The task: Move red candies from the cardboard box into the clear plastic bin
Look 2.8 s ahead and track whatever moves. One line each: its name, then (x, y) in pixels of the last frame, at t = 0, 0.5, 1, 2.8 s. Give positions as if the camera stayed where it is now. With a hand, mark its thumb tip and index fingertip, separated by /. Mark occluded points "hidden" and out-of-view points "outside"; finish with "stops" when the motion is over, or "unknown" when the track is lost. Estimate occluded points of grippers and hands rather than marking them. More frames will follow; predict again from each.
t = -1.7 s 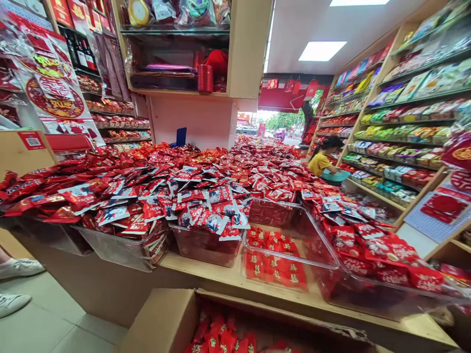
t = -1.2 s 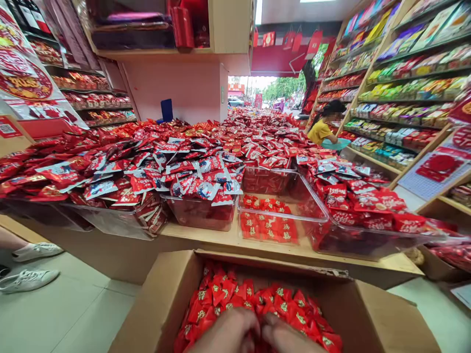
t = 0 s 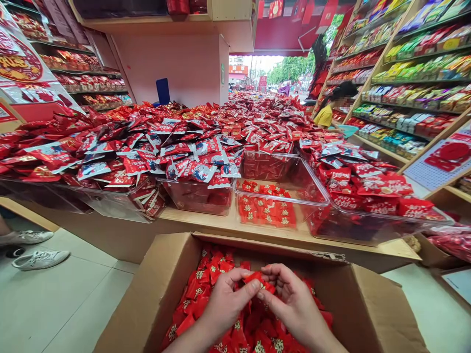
left hand: (260, 281)/(259, 280) (253, 271)/(253, 280) (259, 282)/(261, 281) (258, 282)/(257, 281)
right hand: (260, 289)/(262, 273) (268, 275)/(267, 282) (263, 276)/(262, 276) (261, 280)/(257, 279)

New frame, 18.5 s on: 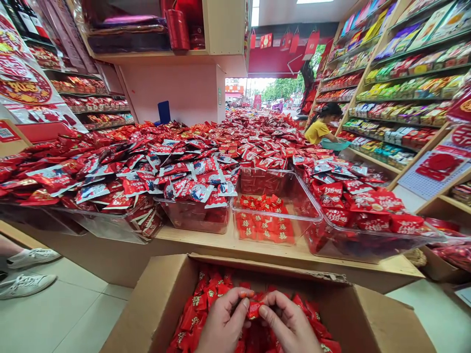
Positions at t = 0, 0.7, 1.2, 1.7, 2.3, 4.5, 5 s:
left hand: (250, 300)/(254, 298) (244, 294)/(241, 312) (248, 294)/(247, 305) (258, 309)/(248, 297) (258, 316)/(250, 308) (249, 304)/(249, 297) unknown

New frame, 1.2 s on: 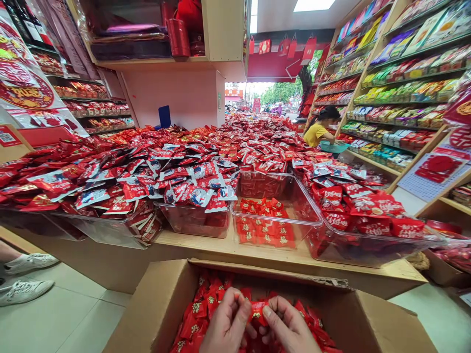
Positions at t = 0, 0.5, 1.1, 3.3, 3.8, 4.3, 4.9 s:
left hand: (250, 301)/(248, 312) (260, 316)/(249, 304) (260, 324)/(252, 315) (250, 311)/(251, 303) unknown

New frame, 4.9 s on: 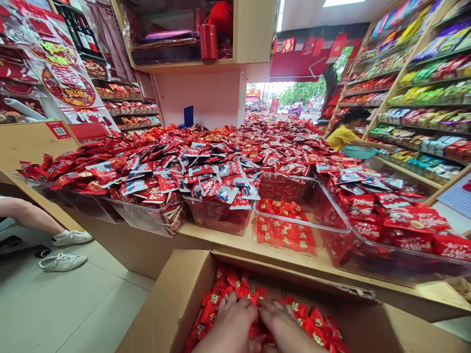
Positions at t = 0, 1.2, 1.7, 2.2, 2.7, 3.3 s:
red wrapped candy: hidden (267, 302) (262, 305) (268, 286) (271, 299) (275, 287)
left hand: (260, 340)/(259, 321) (272, 305)/(267, 287) (261, 284)/(260, 289) (268, 290)/(266, 276) (281, 312)/(278, 312) (280, 307)/(283, 298)
right hand: (272, 347)/(255, 313) (275, 300)/(281, 305) (276, 304)/(280, 313) (280, 293)/(282, 301) (280, 312)/(270, 279) (285, 298)/(275, 290)

